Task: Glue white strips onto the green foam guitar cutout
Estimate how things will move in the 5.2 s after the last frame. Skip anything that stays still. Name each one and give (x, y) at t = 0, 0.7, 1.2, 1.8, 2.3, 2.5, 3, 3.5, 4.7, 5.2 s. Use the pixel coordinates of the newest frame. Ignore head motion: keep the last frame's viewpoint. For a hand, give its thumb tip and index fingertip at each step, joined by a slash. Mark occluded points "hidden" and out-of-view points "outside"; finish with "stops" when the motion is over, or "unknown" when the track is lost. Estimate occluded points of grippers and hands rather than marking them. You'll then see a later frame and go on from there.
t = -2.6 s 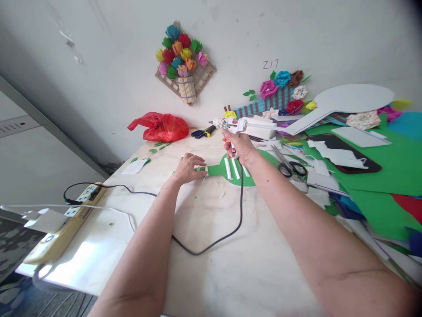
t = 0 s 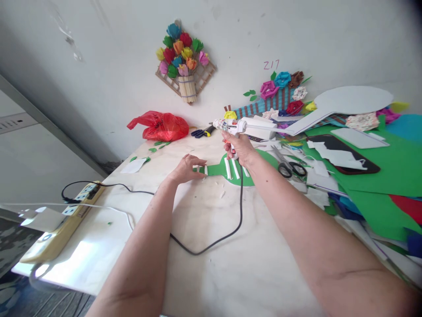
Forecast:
white hot glue gun: (231, 129) (231, 129) (231, 129) (231, 129) (231, 129) (231, 129) (231, 129) (231, 129) (222, 135) (214, 139)
left hand: (205, 176)/(208, 165) (204, 176)/(207, 163) (198, 172)/(202, 160) (196, 176)/(201, 165) (205, 171)/(207, 167) (205, 171)/(207, 169) (206, 172)/(207, 172) (200, 166)/(204, 163) (188, 155)/(187, 153) unknown
right hand: (222, 129)/(226, 140) (222, 130)/(225, 140) (222, 131)/(225, 140) (222, 130)/(225, 140) (222, 130)/(226, 140) (222, 131)/(225, 141) (221, 131)/(225, 141) (222, 131)/(225, 141) (215, 146)/(217, 146) (208, 147)/(208, 149)

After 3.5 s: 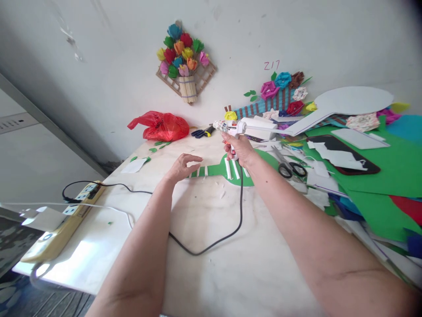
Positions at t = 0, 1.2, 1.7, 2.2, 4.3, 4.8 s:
green foam guitar cutout: (233, 168) (233, 168) (233, 168) (233, 168) hidden (187, 137)
white hot glue gun: (231, 129) (223, 135) (215, 140) (208, 154) (237, 126) (227, 149)
left hand: (201, 166)/(204, 163) (188, 155)/(187, 153) unknown
right hand: (222, 132)/(225, 142) (215, 146)/(217, 146) (208, 147)/(208, 149) (201, 160)/(206, 156) (232, 131)/(239, 131) (234, 155)/(235, 150)

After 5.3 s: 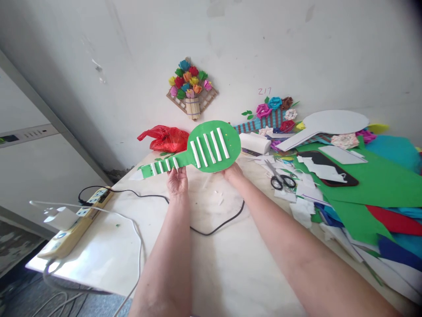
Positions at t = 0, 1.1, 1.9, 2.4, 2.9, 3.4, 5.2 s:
green foam guitar cutout: (200, 151) (201, 153) (207, 153) (207, 153) (209, 154) (213, 159) (208, 174)
left hand: (174, 168)/(167, 162) (176, 169)/(170, 166) (181, 168)/(177, 164) stops

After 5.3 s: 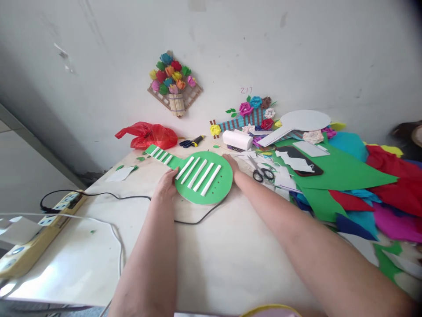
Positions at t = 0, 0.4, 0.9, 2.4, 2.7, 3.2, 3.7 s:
right hand: (217, 162)/(218, 162) (221, 161)/(219, 157) (227, 156)/(225, 154) (263, 173)/(266, 175) (268, 168)/(269, 170) (273, 164)/(274, 165) (277, 162)/(278, 161)

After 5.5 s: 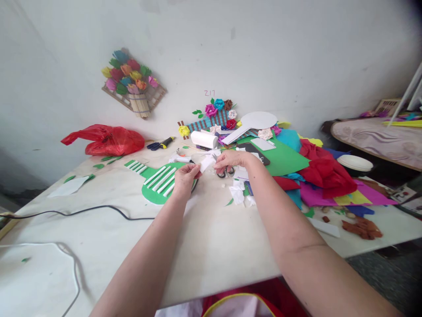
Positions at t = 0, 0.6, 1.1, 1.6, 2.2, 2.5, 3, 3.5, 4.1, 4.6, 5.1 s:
black-handled scissors: (224, 170) (224, 170) (221, 164) (215, 151) (204, 159) (201, 163) stops
small white foam piece: (206, 163) (206, 173) (205, 170) (192, 163) (185, 161) (183, 160) (184, 160) (184, 161) (184, 161) (184, 161) (189, 162)
left hand: (202, 165)/(200, 169) (208, 171)/(207, 179) (207, 168)/(205, 173) (193, 163)/(191, 166) (187, 161)/(185, 164) (185, 161)/(181, 165) (185, 161)/(182, 164) (185, 162)/(183, 162) (184, 162)/(183, 163) (185, 162)/(185, 162) (188, 163)/(189, 165)
right hand: (212, 169)/(218, 171) (215, 159)/(219, 163) (223, 169)/(224, 163) (214, 159)/(213, 154) (204, 168)/(207, 167) (201, 170)/(205, 171) stops

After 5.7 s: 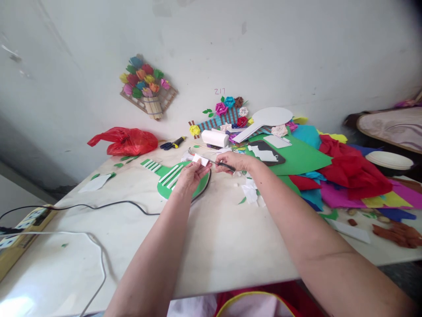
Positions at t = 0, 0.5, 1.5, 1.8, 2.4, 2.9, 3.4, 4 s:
black-handled scissors: (214, 162) (215, 162) (223, 161) (225, 160) (231, 160) (233, 149) (224, 146) (217, 150)
small white foam piece: (200, 160) (204, 161) (213, 161) (215, 161) (222, 162) (219, 163) (215, 162) (209, 159)
left hand: (200, 161)/(202, 162) (201, 160)/(203, 162) (209, 160)/(210, 162) (212, 161)/(213, 162) (218, 162)/(219, 162) (217, 162)/(215, 166) (214, 161)/(212, 165) (213, 161)/(211, 165)
right hand: (215, 170)/(218, 170) (215, 170)/(222, 169) (218, 168)/(230, 169) (221, 167)/(232, 169) (230, 170)/(242, 167) (230, 160)/(234, 158) (220, 158)/(221, 154) (215, 162)/(214, 154)

